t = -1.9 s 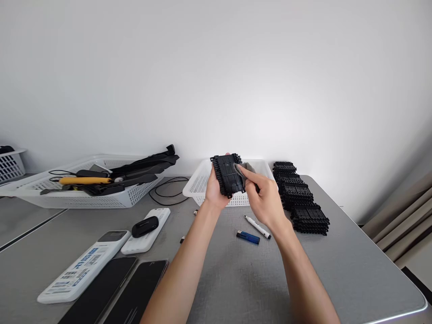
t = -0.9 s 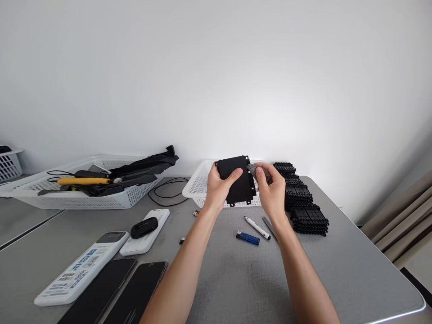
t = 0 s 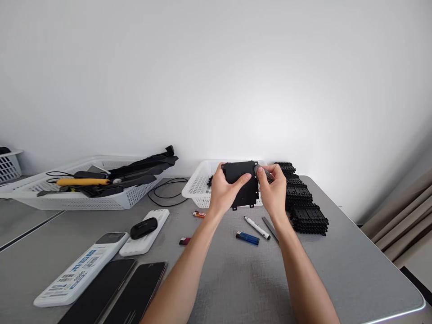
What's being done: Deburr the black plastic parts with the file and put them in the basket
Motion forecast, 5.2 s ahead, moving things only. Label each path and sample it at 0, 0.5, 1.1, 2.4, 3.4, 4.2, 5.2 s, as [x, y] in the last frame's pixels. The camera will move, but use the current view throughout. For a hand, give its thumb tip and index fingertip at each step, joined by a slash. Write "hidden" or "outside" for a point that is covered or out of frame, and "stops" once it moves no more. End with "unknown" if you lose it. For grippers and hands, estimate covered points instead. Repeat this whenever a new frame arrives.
black plastic part: [241, 184] [243, 186] [222, 174] [234, 183] [241, 187] [233, 183] [243, 188]
gray cloth: [261, 171] [265, 176] [252, 196] [242, 178] [256, 172] [237, 186] [254, 171]
left hand: [250, 175]/[239, 165] [249, 176]/[239, 170] [227, 162]/[220, 162] [230, 165]/[229, 171] [238, 167]/[239, 173] [223, 163]/[225, 170] [233, 166]/[241, 167]
right hand: [260, 168]/[261, 173] [259, 173]/[264, 180] [250, 192]/[253, 194] [246, 184]/[235, 182] [258, 174]/[251, 164] [241, 189]/[232, 190] [254, 176]/[247, 166]

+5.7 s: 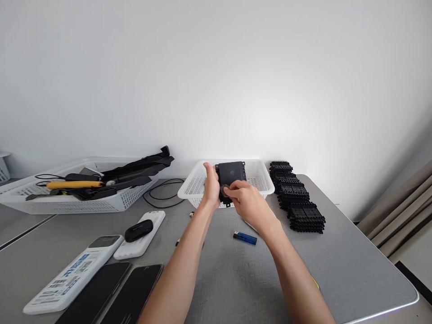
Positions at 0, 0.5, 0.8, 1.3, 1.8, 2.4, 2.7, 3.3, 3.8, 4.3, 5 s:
black plastic part: [231, 181] [231, 182] [241, 187] [240, 182] [221, 163] [244, 175] [247, 176] [240, 178] [239, 178] [236, 177] [228, 170]
gray cloth: [225, 192] [242, 175] [255, 172] [233, 184] [250, 186] [271, 168] [271, 167] [261, 170] [261, 170] [256, 172] [251, 191]
left hand: [205, 160]/[227, 164] [199, 161]/[224, 160] [220, 165]/[240, 166] [224, 166]/[234, 171] [209, 160]/[208, 163] [245, 178]/[243, 171] [241, 174]/[245, 179] [242, 173]/[242, 166] [243, 173]/[242, 167] [239, 171]/[237, 165] [233, 171]/[225, 161]
right hand: [229, 192]/[221, 197] [243, 181]/[233, 172] [255, 174]/[249, 165] [235, 187]/[221, 185] [248, 190]/[237, 188] [269, 169]/[270, 163] [269, 168]/[270, 163] [262, 170]/[257, 158] [259, 171]/[254, 161] [254, 177]/[246, 166] [256, 186]/[246, 191]

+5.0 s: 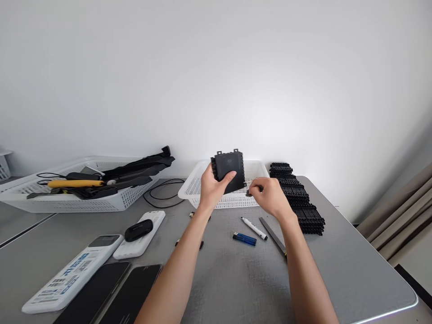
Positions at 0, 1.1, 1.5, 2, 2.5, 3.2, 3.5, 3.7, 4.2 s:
black plastic part: [229, 171] [235, 168] [225, 166] hidden hidden [214, 165] [219, 166] [220, 166] [226, 169]
gray cloth: [251, 192] [256, 178] [258, 174] [238, 186] [232, 193] [221, 250] stops
white marker pen: [254, 228] [254, 228] [254, 228] [254, 228] [254, 228] [254, 228] [252, 227] [249, 225] [271, 173]
left hand: [234, 172]/[226, 162] [217, 161]/[238, 161] [206, 161]/[232, 158] unknown
right hand: [257, 187]/[247, 192] [250, 176]/[252, 166] [255, 174]/[250, 169] [238, 186]/[231, 182] [233, 193]/[222, 193] [243, 223]/[243, 216] [251, 230]/[250, 221] [250, 224]/[250, 222] [279, 166]/[276, 157]

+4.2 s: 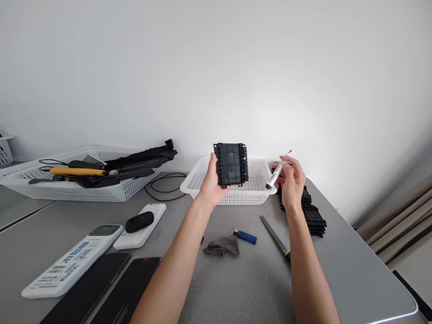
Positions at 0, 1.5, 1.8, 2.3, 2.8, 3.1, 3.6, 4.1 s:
black plastic part: [231, 165] [243, 167] [237, 164] [243, 168] [242, 169] [245, 171] [251, 174] [250, 175]
white marker pen: [277, 171] [259, 175] [268, 172] [266, 183] [263, 184] [274, 181] [271, 176] [277, 172]
left hand: [214, 151]/[233, 153] [225, 156]/[249, 159] [221, 153]/[245, 155] [225, 155]/[249, 160] [226, 156]/[248, 160] [227, 158]/[250, 162] [236, 161]/[255, 166] [235, 160]/[256, 167]
right hand: [285, 165]/[282, 156] [245, 178]/[245, 185] [252, 175]/[252, 182] [250, 178]/[249, 178] [249, 180]/[246, 179] [257, 175]/[256, 171] [264, 172]/[259, 162] [270, 170]/[268, 157]

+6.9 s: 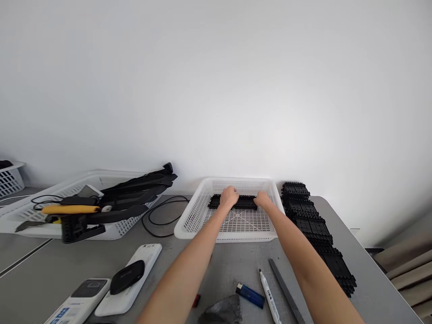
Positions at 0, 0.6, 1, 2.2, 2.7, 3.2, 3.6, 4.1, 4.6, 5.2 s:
black plastic part: [245, 202] [248, 210] stops
black plastic part: [335, 267] [335, 267] [335, 267] [335, 267] [335, 267] [330, 267] [328, 265] [342, 292] outside [296, 269]
right hand: [251, 199]/[254, 197] outside/[284, 310] outside outside [372, 317]/[361, 291] [351, 286]/[334, 268] [348, 284]/[332, 268] outside/[346, 303] outside [313, 299]/[300, 284]

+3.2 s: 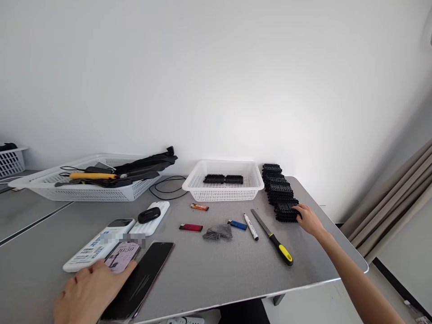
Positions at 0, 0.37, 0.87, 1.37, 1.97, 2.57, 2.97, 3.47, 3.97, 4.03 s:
black plastic part: [288, 207] [287, 206] [288, 208] [250, 209] [255, 178] [240, 165] [234, 164] [235, 164] [241, 166] [240, 166]
blue lighter: [237, 224] [237, 224] [237, 224] [237, 224] [237, 224] [232, 221] [257, 178] [259, 168] [264, 168] [264, 168]
right hand: [300, 215]/[292, 209] [297, 214]/[290, 209] [296, 221]/[291, 214] [265, 223]/[253, 218] [265, 194]/[257, 184] [239, 225]/[236, 228] [252, 178]/[252, 178] [252, 164]/[254, 170] [257, 165]/[256, 167] [257, 165]/[256, 167]

